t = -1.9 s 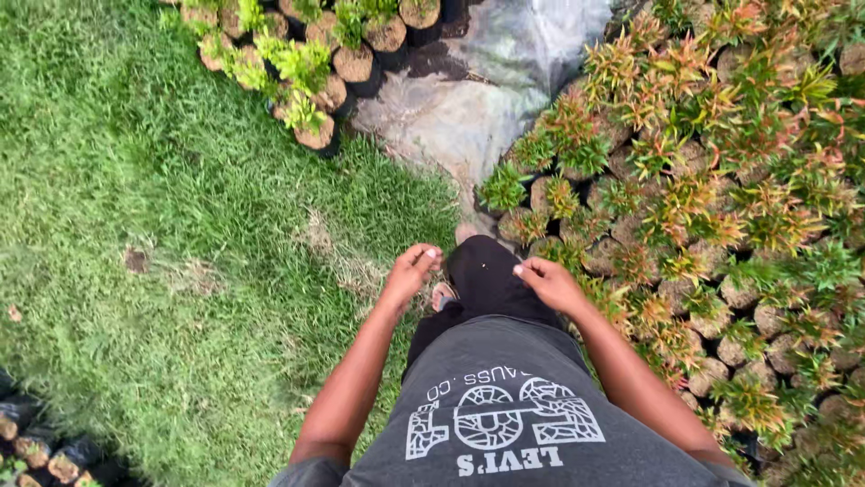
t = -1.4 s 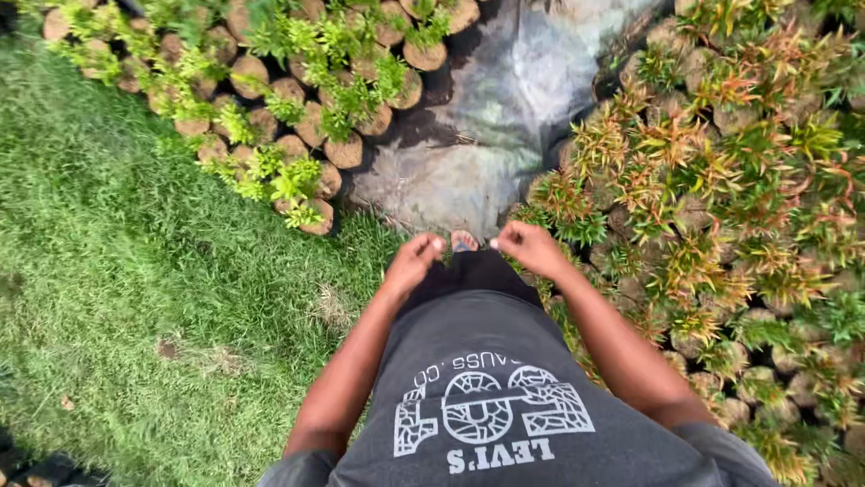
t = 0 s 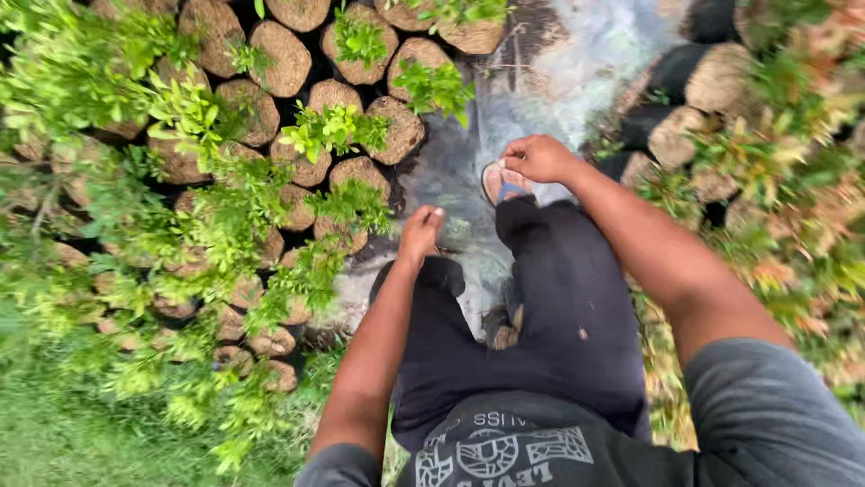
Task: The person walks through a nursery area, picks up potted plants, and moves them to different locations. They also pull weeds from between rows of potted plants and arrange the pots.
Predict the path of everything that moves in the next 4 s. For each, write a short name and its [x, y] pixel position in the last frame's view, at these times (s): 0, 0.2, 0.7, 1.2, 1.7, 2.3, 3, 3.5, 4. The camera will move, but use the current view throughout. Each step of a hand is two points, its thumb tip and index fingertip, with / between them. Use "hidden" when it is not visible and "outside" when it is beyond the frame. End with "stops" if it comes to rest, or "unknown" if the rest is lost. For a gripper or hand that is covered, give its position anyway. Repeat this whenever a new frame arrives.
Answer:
bunch of green grassy weeds: hidden hidden hidden hidden [403, 130] [434, 44] [309, 12] [336, 9] [566, 40]
left hand: [441, 213]/[441, 214] [446, 164]/[444, 161] [418, 126]/[409, 111] [418, 121]/[414, 113] [409, 147]/[396, 135] [423, 121]/[417, 111] [413, 92]/[382, 77] [411, 99]/[390, 85] [486, 101]/[487, 89]
right hand: [503, 167]/[505, 165] [475, 145]/[479, 138] [425, 109]/[415, 103] [436, 99]/[421, 91] [405, 127]/[400, 122] [456, 73]/[454, 64] [328, 18]/[312, 4] [375, 30]/[368, 18] [563, 62]/[559, 67]

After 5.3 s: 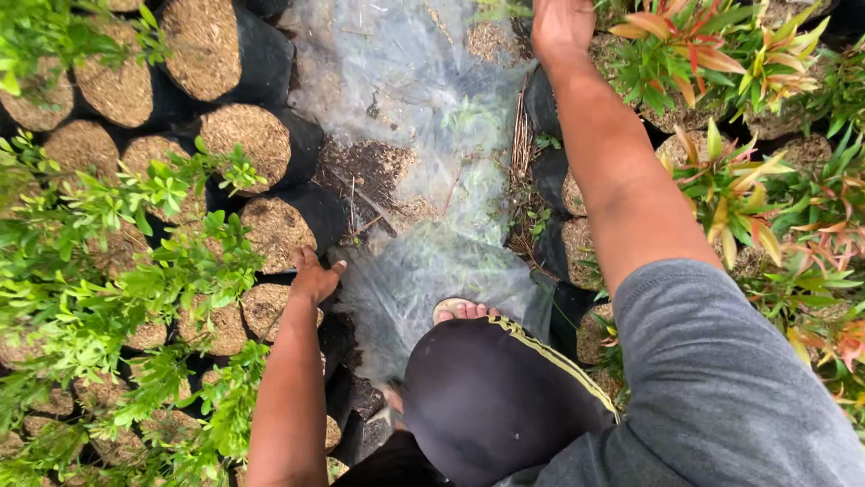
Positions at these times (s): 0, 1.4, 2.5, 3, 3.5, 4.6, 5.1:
red-leaved plant in black polybag: [608, 81] [469, 41] [477, 32] [548, 24] [567, 12] stops
small red-leaved plant in black polybag: [570, 183] [570, 183] [570, 183] [570, 183] [570, 183] [437, 115] [430, 124]
bunch of green grassy weeds: hidden hidden [532, 74] [516, 154] [571, 173] [493, 97] [467, 158]
left hand: [343, 263]/[300, 245] [498, 79]/[493, 37] [438, 40]/[433, 62] [489, 17]/[493, 28] [551, 111]/[521, 129] [394, 107]/[387, 119] [443, 197]/[445, 175]

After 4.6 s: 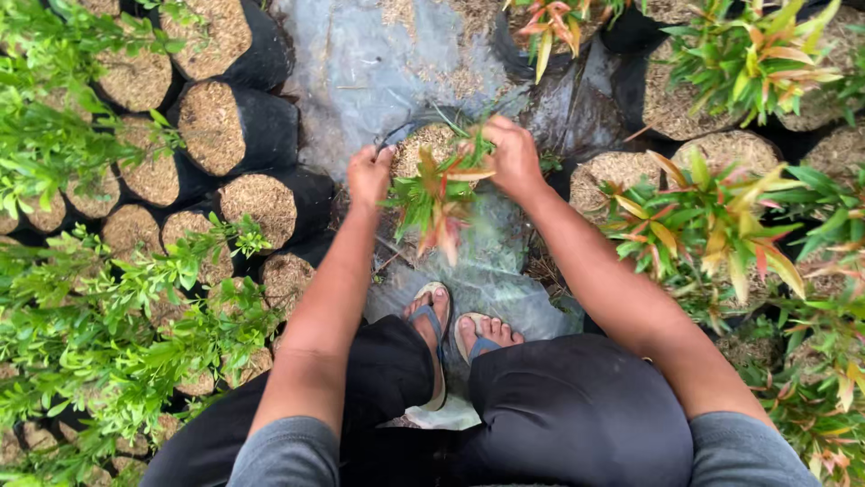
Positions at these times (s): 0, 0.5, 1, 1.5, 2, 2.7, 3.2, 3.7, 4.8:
small red-leaved plant in black polybag: [430, 156] [423, 165] [427, 169] [426, 169] [446, 163] [582, 108] [568, 113] stops
bunch of green grassy weeds: [473, 135] [457, 199] [469, 240] [432, 186] [536, 172] [535, 197] [428, 113] outside [390, 119]
left hand: [390, 153]/[386, 164] [451, 231]/[449, 210] [466, 203]/[455, 178] [429, 222]/[424, 213] [410, 182]/[415, 183] [533, 119]/[538, 131] [386, 126]/[377, 125] [447, 158]/[447, 161] [405, 126]/[427, 162]
right hand: [476, 151]/[466, 129] [471, 199]/[456, 177] [469, 210]/[451, 201] [470, 183]/[450, 168] [500, 202]/[499, 215] [465, 221]/[469, 212] [431, 129]/[428, 114] outside [425, 152]/[431, 147]

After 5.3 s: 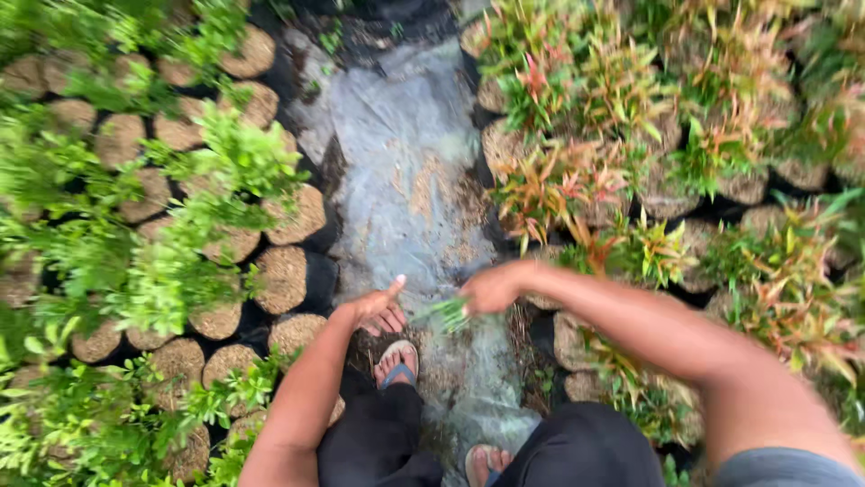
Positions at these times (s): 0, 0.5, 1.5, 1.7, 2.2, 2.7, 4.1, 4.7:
long green grass blades: hidden hidden hidden hidden hidden hidden [600, 272] [549, 160]
left hand: [404, 279]/[405, 320] [446, 266]/[443, 286] [543, 338]/[530, 327] [533, 327]/[520, 328] [531, 331]/[525, 333] [577, 330]/[572, 340] [620, 297]/[624, 284] [586, 218]/[600, 231]
right hand: [472, 287]/[476, 284] [444, 2]/[435, 12] [723, 466]/[709, 456] [697, 417]/[704, 398] [677, 370]/[665, 373] [766, 328]/[767, 321] [660, 318]/[650, 300] [691, 215]/[694, 208]

